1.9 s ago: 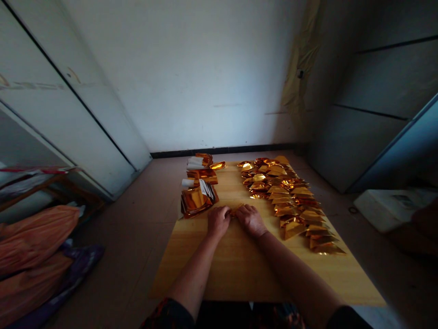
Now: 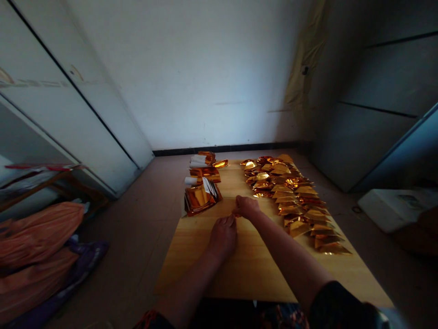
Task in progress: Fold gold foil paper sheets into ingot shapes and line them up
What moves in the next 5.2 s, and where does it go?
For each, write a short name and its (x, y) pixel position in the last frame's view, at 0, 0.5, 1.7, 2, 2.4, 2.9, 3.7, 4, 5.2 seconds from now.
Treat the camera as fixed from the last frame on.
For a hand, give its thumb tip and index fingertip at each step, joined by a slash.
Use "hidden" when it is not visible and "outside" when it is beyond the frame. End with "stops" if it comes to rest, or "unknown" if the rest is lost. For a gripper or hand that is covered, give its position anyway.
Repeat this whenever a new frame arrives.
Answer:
left hand: (234, 229)/(238, 219) (235, 228)/(237, 222) (234, 218)/(235, 220) (232, 218)/(233, 215) (235, 213)/(233, 213) (237, 213)/(236, 210) (237, 213)/(236, 207) (238, 214)/(236, 203) (235, 208)/(235, 204)
right hand: (235, 212)/(238, 205) (240, 207)/(240, 206) (243, 212)/(242, 209) (246, 213)/(244, 212) (248, 214)/(249, 214) (249, 213)/(250, 213) (248, 210)/(247, 212) stops

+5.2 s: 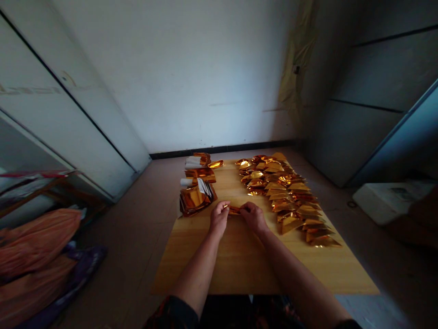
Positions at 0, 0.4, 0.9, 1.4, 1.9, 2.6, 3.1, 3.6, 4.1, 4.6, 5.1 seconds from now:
gold foil paper ingot: (234, 210) (236, 210) (238, 209) (238, 209) (239, 208) (239, 207) (237, 207) (237, 204) (238, 204) (237, 190) (232, 168)
left hand: (230, 207)/(230, 203) (231, 209)/(230, 209) (232, 207)/(228, 208) (232, 207)/(227, 209) (232, 206)/(228, 208) (233, 205)/(229, 206) (232, 205)/(229, 202) (231, 208)/(230, 204) (230, 207)/(233, 206) (230, 191)/(233, 195) (225, 169)/(227, 170)
right hand: (243, 210)/(241, 212) (245, 208)/(244, 210) (247, 207)/(247, 209) (248, 207)/(248, 209) (249, 206)/(249, 208) (247, 206)/(248, 207) (246, 205)/(247, 207) (246, 205)/(247, 202) (247, 205)/(247, 202) (248, 220)/(246, 214) (250, 226)/(248, 222)

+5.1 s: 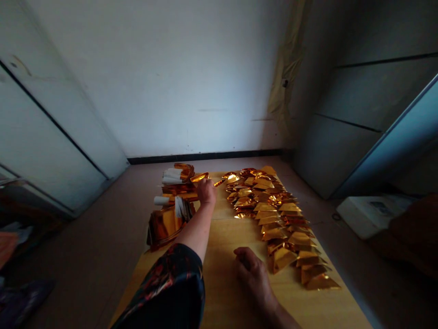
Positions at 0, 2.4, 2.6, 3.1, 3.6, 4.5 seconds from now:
white-backed gold foil sheet: hidden (180, 206) (180, 207) (184, 208) (223, 243) (222, 261)
left hand: (211, 185)/(213, 186) (182, 213)/(181, 218) (182, 212)/(181, 219) (176, 220)/(181, 217) (208, 243)/(209, 242) (227, 293)/(231, 271)
right hand: (236, 263)/(234, 257) (237, 262)/(235, 258) (236, 262)/(236, 258) (236, 262)/(235, 256) (241, 250)/(242, 229) (241, 275)/(236, 266)

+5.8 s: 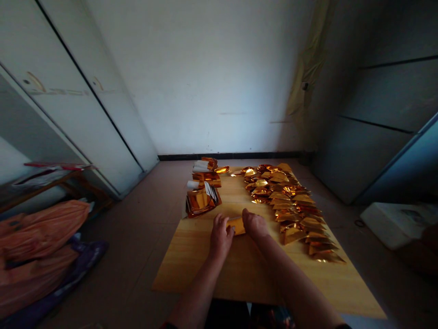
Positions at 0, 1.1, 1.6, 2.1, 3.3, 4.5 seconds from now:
left hand: (230, 226)/(229, 219) (233, 230)/(236, 230) (233, 231)/(236, 227) (233, 234)/(236, 226) (235, 234)/(237, 227) (231, 220)/(232, 212)
right hand: (247, 217)/(245, 217) (246, 215)/(246, 213) (240, 226)/(241, 227) (240, 233)/(242, 228) (249, 232)/(245, 230) (248, 221)/(247, 217)

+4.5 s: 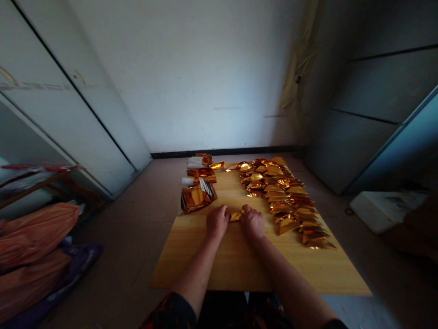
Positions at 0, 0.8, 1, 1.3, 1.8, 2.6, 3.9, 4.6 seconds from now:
left hand: (228, 214)/(228, 207) (229, 216)/(230, 215) (231, 218)/(230, 216) (230, 220)/(230, 217) (225, 220)/(231, 215) (221, 223)/(228, 215) (224, 224)/(229, 224) (225, 225)/(230, 224)
right hand: (244, 214)/(243, 211) (244, 213)/(242, 214) (240, 216)/(242, 214) (238, 219)/(242, 214) (249, 217)/(244, 214) (248, 216)/(244, 212) (252, 220)/(244, 212) (245, 223)/(241, 222)

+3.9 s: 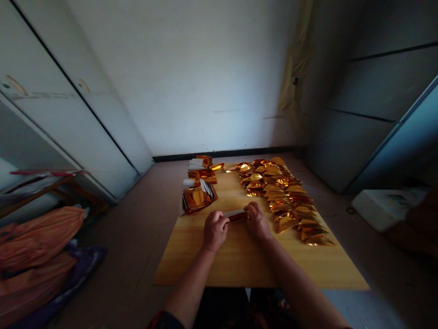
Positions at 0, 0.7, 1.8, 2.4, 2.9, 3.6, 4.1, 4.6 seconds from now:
right hand: (252, 219)/(244, 212) (245, 222)/(241, 221) (245, 215)/(247, 215) (244, 214)/(243, 213) (243, 216)/(243, 217) (249, 218)/(245, 216) stops

